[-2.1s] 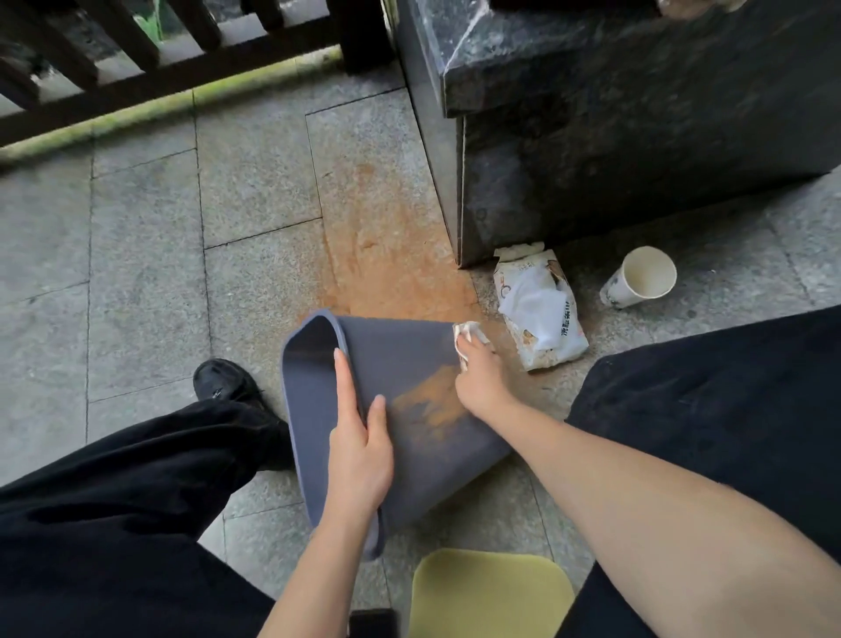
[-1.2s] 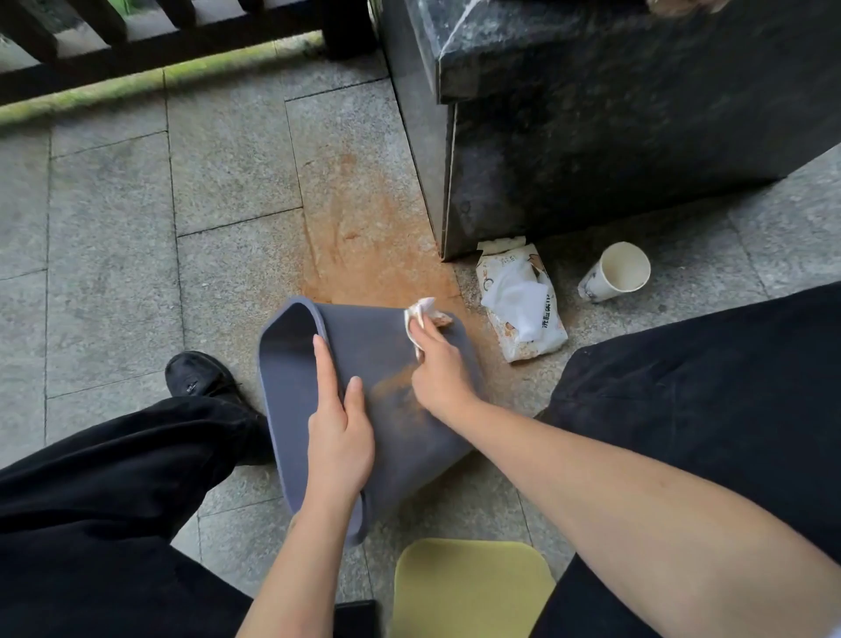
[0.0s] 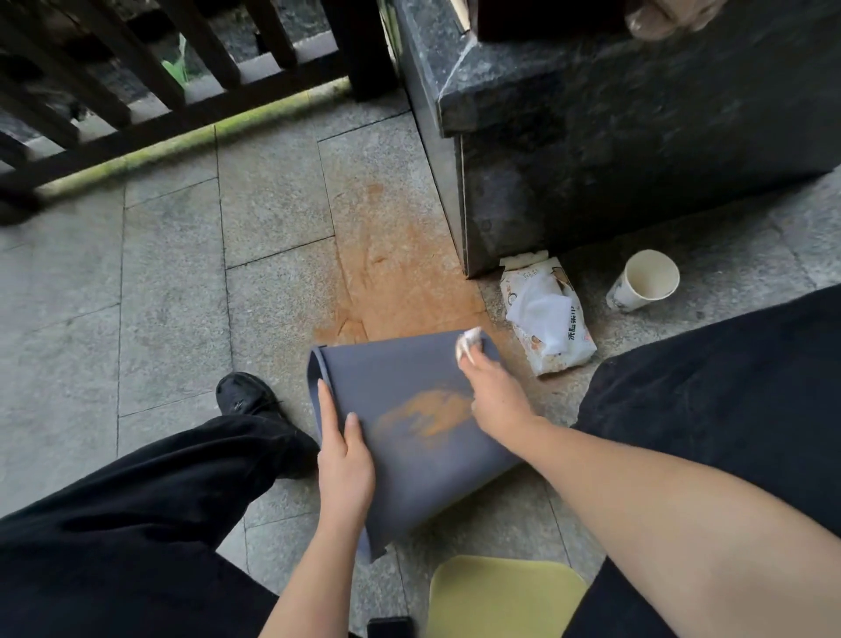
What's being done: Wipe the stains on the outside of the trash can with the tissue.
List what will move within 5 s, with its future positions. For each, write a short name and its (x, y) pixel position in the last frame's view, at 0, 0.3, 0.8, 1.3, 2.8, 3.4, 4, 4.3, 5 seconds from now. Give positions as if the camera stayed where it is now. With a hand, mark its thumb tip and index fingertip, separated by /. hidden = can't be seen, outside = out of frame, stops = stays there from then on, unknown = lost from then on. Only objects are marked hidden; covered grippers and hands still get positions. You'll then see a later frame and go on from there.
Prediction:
gray-purple plastic trash can: (407, 431) (411, 435) (404, 485) (409, 482) (408, 442) (406, 454) (400, 435) (406, 437) (401, 426)
crumpled stained tissue: (469, 343) (481, 352) (448, 417) (451, 402) (484, 377) (499, 388) (515, 434) (510, 426) (456, 377)
left hand: (351, 411)/(325, 375) (359, 407)/(331, 369) (381, 434)/(352, 392) (390, 434)/(362, 392) (430, 440)/(371, 383) (385, 432)/(344, 387) (377, 428)/(341, 381) (381, 424)/(347, 378) unknown
right hand: (487, 391)/(459, 343) (482, 347)/(467, 338) (466, 409)/(440, 408) (477, 395)/(468, 388) (497, 370)/(485, 377) (499, 384)/(498, 388) (517, 442)/(522, 436) (509, 430)/(516, 429) (465, 387)/(461, 379)

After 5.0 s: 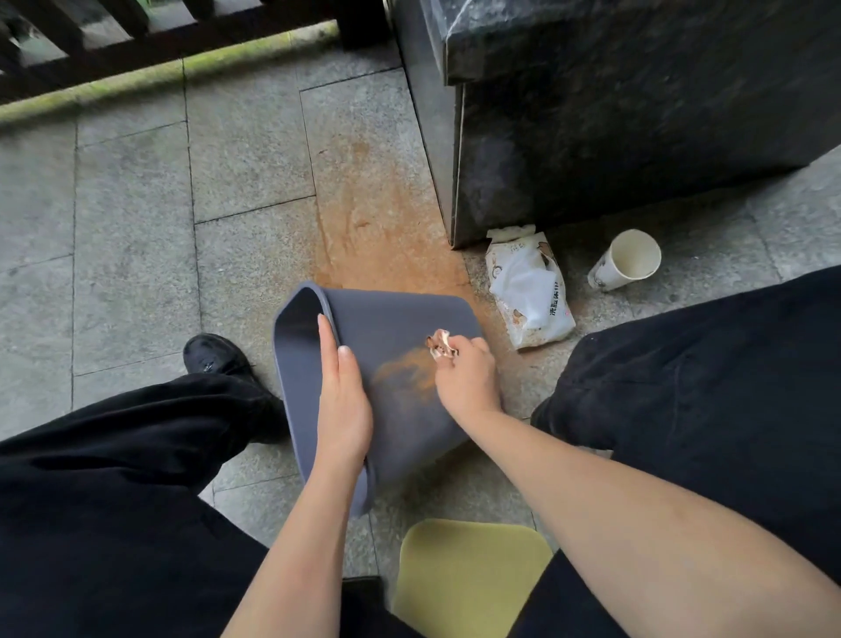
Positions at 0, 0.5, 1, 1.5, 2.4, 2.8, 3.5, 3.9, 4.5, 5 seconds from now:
gray-purple plastic trash can: (385, 391) (381, 383) (384, 384) (389, 392) (383, 388) (380, 387) (379, 382) (382, 372) (378, 356) (379, 376)
crumpled stained tissue: (440, 346) (416, 341) (435, 361) (467, 403) (469, 381) (479, 369) (500, 361) (472, 336) (361, 389) (469, 373)
right hand: (449, 357)/(445, 349) (428, 355)/(420, 347) (448, 381)/(436, 372) (465, 409)/(455, 397) (471, 377)/(471, 399) (479, 367)/(478, 383) (500, 355)/(499, 361) (476, 335)/(474, 345) (373, 402)/(359, 390) (471, 382)/(467, 384)

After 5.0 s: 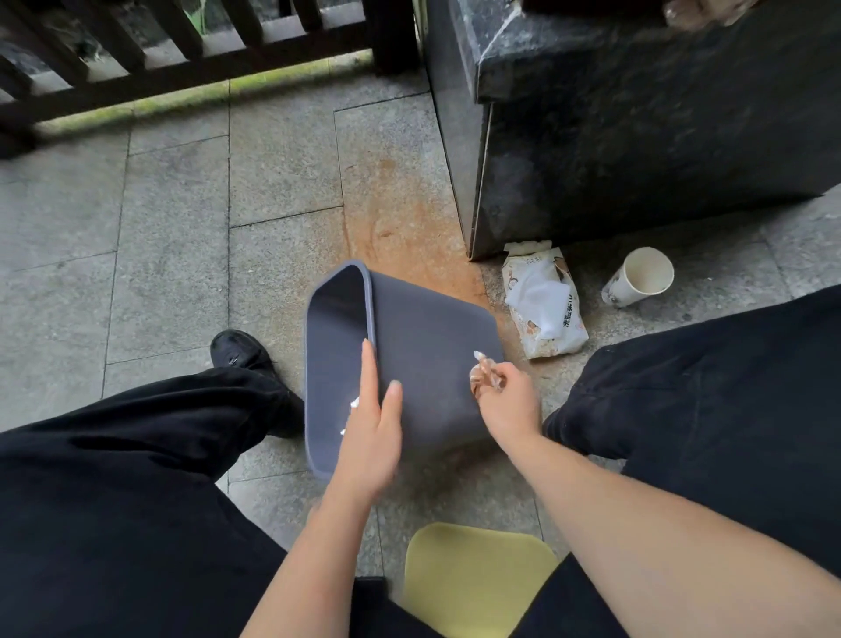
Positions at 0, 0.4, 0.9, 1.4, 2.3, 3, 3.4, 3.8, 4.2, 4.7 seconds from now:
gray-purple plastic trash can: (401, 366) (403, 350) (401, 388) (389, 390) (391, 387) (400, 384) (406, 368) (406, 367) (396, 358) (390, 360)
crumpled stained tissue: (484, 374) (394, 357) (525, 336) (453, 353) (488, 349) (366, 314) (409, 457) (521, 311) (482, 290) (463, 307)
left hand: (397, 379)/(371, 337) (371, 375)/(347, 342) (308, 396)/(291, 396) (342, 380)/(316, 356) (348, 374)/(327, 345) (373, 359)/(348, 327) (363, 360)/(338, 338) (356, 355)/(325, 325) (321, 346)/(301, 322) (310, 347)/(291, 324)
right hand: (486, 382)/(482, 384) (414, 374)/(397, 353) (521, 337)/(518, 343) (456, 359)/(451, 361) (492, 360)/(487, 360) (375, 327)/(363, 326) (442, 439)/(417, 458) (533, 323)/(521, 326) (495, 300)/(484, 288) (477, 314)/(464, 309)

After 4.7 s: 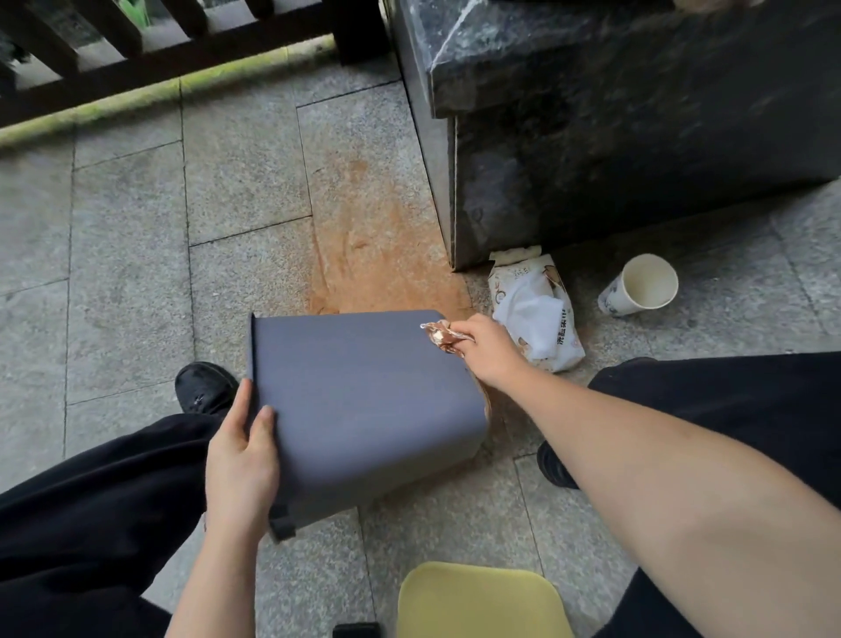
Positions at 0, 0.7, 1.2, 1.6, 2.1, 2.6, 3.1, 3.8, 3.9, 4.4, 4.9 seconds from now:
gray-purple plastic trash can: (361, 408) (363, 427) (362, 418) (371, 407) (366, 404) (370, 411) (374, 426) (371, 410) (369, 415) (355, 432) (356, 419)
crumpled stained tissue: (443, 335) (544, 387) (466, 328) (441, 321) (388, 373) (442, 459) (431, 360) (340, 444) (363, 457) (504, 381) (464, 356)
left hand: (265, 405)/(244, 376) (267, 423)/(243, 398) (265, 420)/(244, 397) (273, 413)/(253, 384) (290, 398)/(271, 369) (277, 402)/(258, 379) (286, 401)/(262, 377) (296, 396)/(273, 367) (296, 390)/(272, 364) (310, 380)/(270, 330) (262, 368)/(253, 334)
right hand: (459, 343)/(444, 338) (542, 396)/(532, 394) (478, 338)/(463, 335) (452, 325)/(439, 318) (404, 383)/(401, 377) (450, 460)/(437, 460) (420, 382)/(436, 362) (358, 455)/(351, 447) (381, 461)/(372, 450) (511, 372)/(508, 367) (479, 364)/(465, 343)

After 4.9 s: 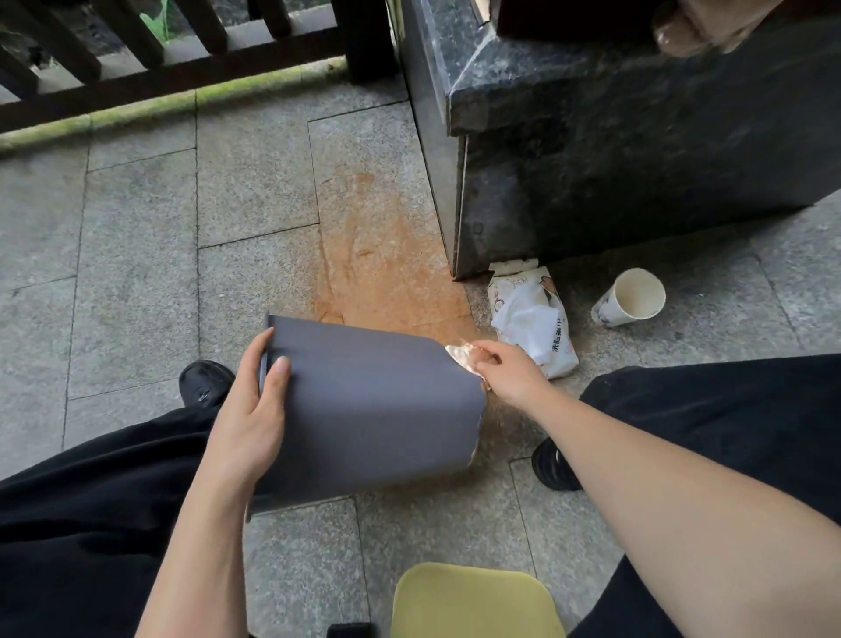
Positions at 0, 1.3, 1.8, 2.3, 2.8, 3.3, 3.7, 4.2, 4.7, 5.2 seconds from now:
gray-purple plastic trash can: (365, 410) (349, 415) (366, 401) (376, 394) (373, 393) (380, 397) (361, 447) (358, 415) (360, 397) (370, 388)
crumpled stained tissue: (465, 358) (472, 443) (497, 348) (459, 282) (511, 365) (531, 356) (539, 367) (471, 322) (480, 306) (451, 296)
left hand: (280, 359)/(272, 327) (233, 345)/(223, 345) (291, 369)/(224, 353) (289, 374)/(248, 344) (286, 359)/(232, 338) (342, 401)/(289, 371) (280, 386)/(245, 374) (273, 362)/(240, 339) (289, 352)/(254, 319) (299, 331)/(270, 302)
right hand: (480, 366)/(467, 346) (498, 454)/(482, 444) (506, 326)/(496, 332) (462, 270)/(473, 283) (510, 357)/(520, 357) (548, 337)/(559, 356) (553, 343)/(552, 354) (476, 306)/(470, 316) (491, 287)/(486, 296) (453, 277)/(450, 285)

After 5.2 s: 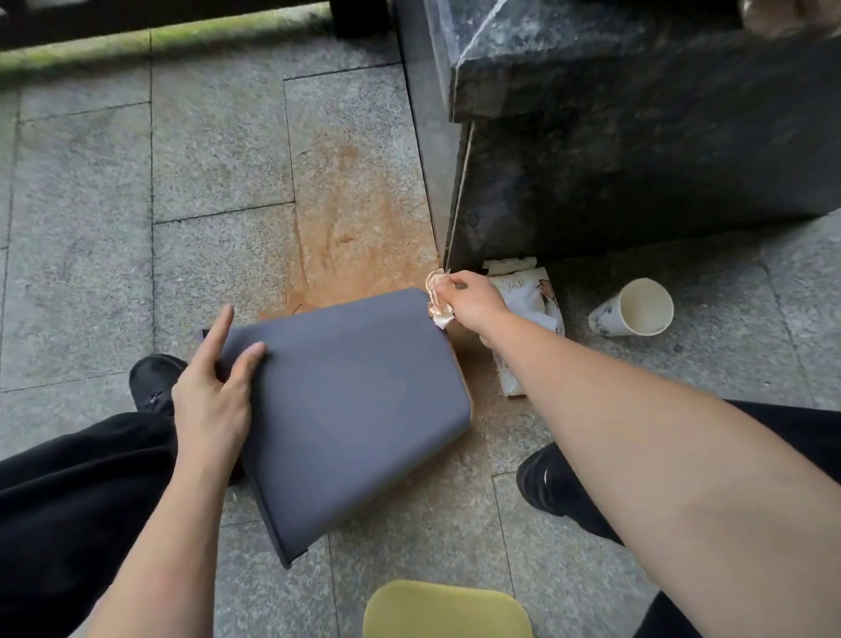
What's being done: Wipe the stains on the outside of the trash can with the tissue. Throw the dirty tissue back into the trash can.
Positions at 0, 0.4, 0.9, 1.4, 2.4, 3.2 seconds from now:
gray-purple plastic trash can: (342, 410) (344, 416) (341, 428) (341, 405) (376, 284) (289, 60)
crumpled stained tissue: (439, 301) (431, 332) (475, 443) (490, 438) hidden hidden
left hand: (258, 343)/(224, 307) (241, 340)/(230, 306) (237, 344)/(217, 314) (316, 290)/(294, 245) (353, 379)/(357, 336) (246, 149)/(258, 113)
right hand: (442, 281)/(439, 288) (427, 330)/(429, 325) (483, 428)/(476, 450) (509, 412)/(495, 435) (463, 300)/(466, 265) (373, 110)/(365, 48)

